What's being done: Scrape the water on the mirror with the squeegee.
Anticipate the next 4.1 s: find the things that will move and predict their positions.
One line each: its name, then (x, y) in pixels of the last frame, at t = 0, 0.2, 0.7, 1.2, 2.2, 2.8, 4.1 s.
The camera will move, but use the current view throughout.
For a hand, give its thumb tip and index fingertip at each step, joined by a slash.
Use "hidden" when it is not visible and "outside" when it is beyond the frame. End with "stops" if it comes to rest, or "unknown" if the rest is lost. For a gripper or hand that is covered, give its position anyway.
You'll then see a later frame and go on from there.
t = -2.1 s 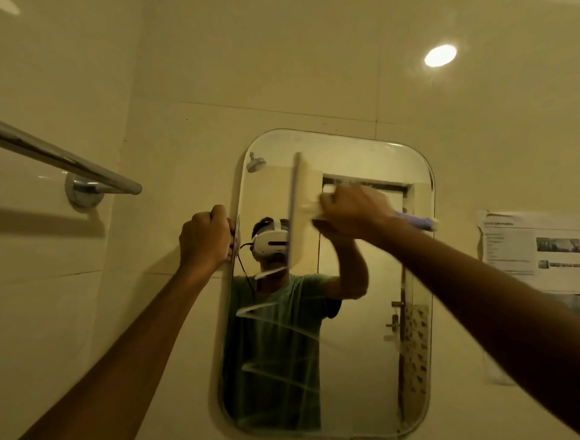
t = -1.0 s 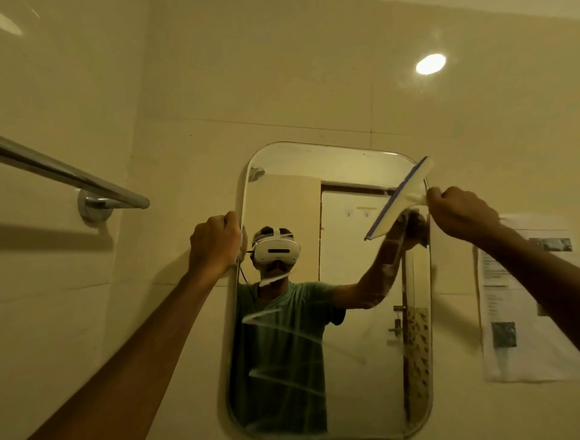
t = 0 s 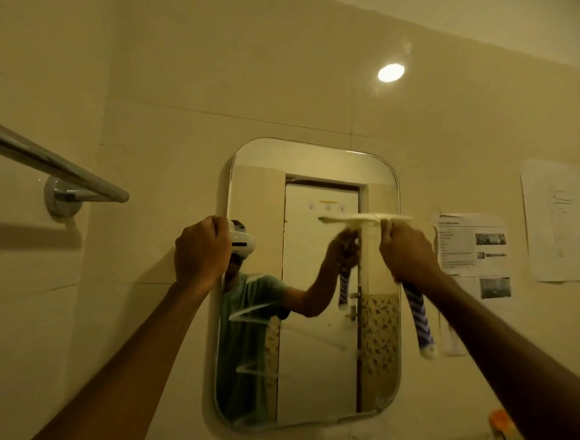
white squeegee with blue striped handle: (391, 243) (389, 185) (390, 232) (386, 294) (383, 255) (343, 310) (326, 276)
left hand: (213, 213)/(220, 238) (213, 212)/(221, 240) (218, 214)/(222, 243) (216, 218)/(223, 246) (218, 231)/(221, 253) stops
right hand: (382, 220)/(380, 242) (379, 155)/(379, 180) (378, 207)/(377, 233) (371, 280)/(369, 290) (372, 231)/(369, 255) (331, 282)/(327, 304) (316, 246)/(314, 274)

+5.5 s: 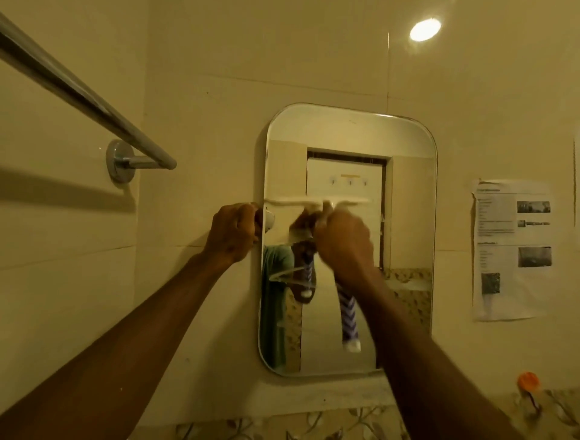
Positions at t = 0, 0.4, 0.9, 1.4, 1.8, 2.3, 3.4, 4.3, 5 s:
white squeegee with blue striped handle: (332, 229) (323, 314) (342, 294) (367, 260) (410, 262) (436, 293) (376, 342) (336, 318) (309, 379)
left hand: (250, 200)/(259, 224) (251, 205)/(258, 226) (258, 206)/(260, 226) (264, 214)/(261, 228) (263, 220)/(262, 242) (257, 226)/(260, 252) (249, 241)/(261, 265) (238, 229)/(261, 260) (241, 225)/(262, 258)
right hand: (321, 203)/(317, 224) (308, 305)/(310, 309) (325, 280)/(326, 289) (360, 236)/(352, 259) (403, 235)/(394, 257) (428, 267)/(419, 289) (371, 321)/(360, 342) (327, 301)/(321, 315) (297, 366)/(296, 375)

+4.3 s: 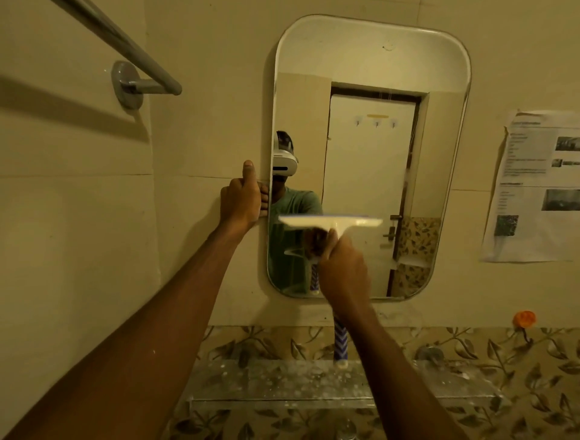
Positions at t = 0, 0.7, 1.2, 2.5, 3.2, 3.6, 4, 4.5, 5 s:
white squeegee with blue striped handle: (338, 248) (310, 299) (332, 153) (329, 324) (314, 307) (319, 306) (344, 299) (404, 280) (397, 313)
left hand: (247, 161)/(269, 192) (250, 158)/(271, 192) (245, 159)/(272, 192) (265, 206)/(269, 216) (256, 200)/(269, 224) (254, 201)/(269, 225) (254, 201)/(270, 225) (258, 202)/(267, 227) (257, 204)/(264, 228)
right hand: (331, 232)/(325, 245) (300, 287)/(300, 295) (329, 120)/(322, 145) (320, 311)/(316, 319) (296, 304)/(308, 309) (301, 300)/(313, 309) (333, 295)/(338, 304) (398, 268)/(387, 280) (393, 294)/(384, 308)

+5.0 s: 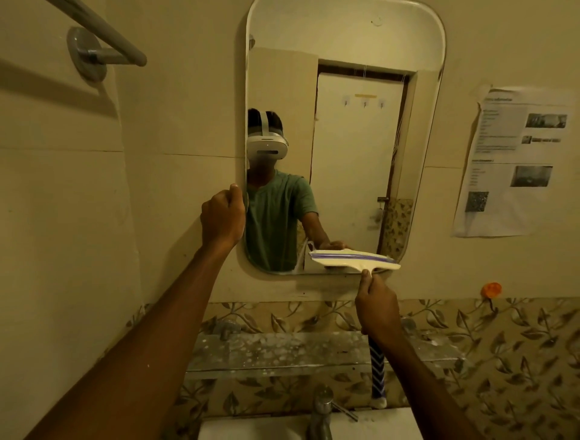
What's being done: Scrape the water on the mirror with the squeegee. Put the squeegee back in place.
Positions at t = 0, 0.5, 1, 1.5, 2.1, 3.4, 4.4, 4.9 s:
white squeegee with blue striped handle: (370, 286) (388, 282) (345, 250) (289, 295) (340, 290) (418, 307) outside outside
left hand: (232, 182)/(241, 207) (234, 184)/(242, 206) (234, 185)/(243, 206) (234, 188)/(243, 208) (231, 195)/(248, 206) (288, 248)/(270, 239) outside outside
right hand: (366, 268)/(358, 282) (389, 267)/(380, 283) (339, 233)/(330, 246) (270, 288)/(281, 287) (323, 284)/(333, 285) (412, 295)/(415, 313) outside outside

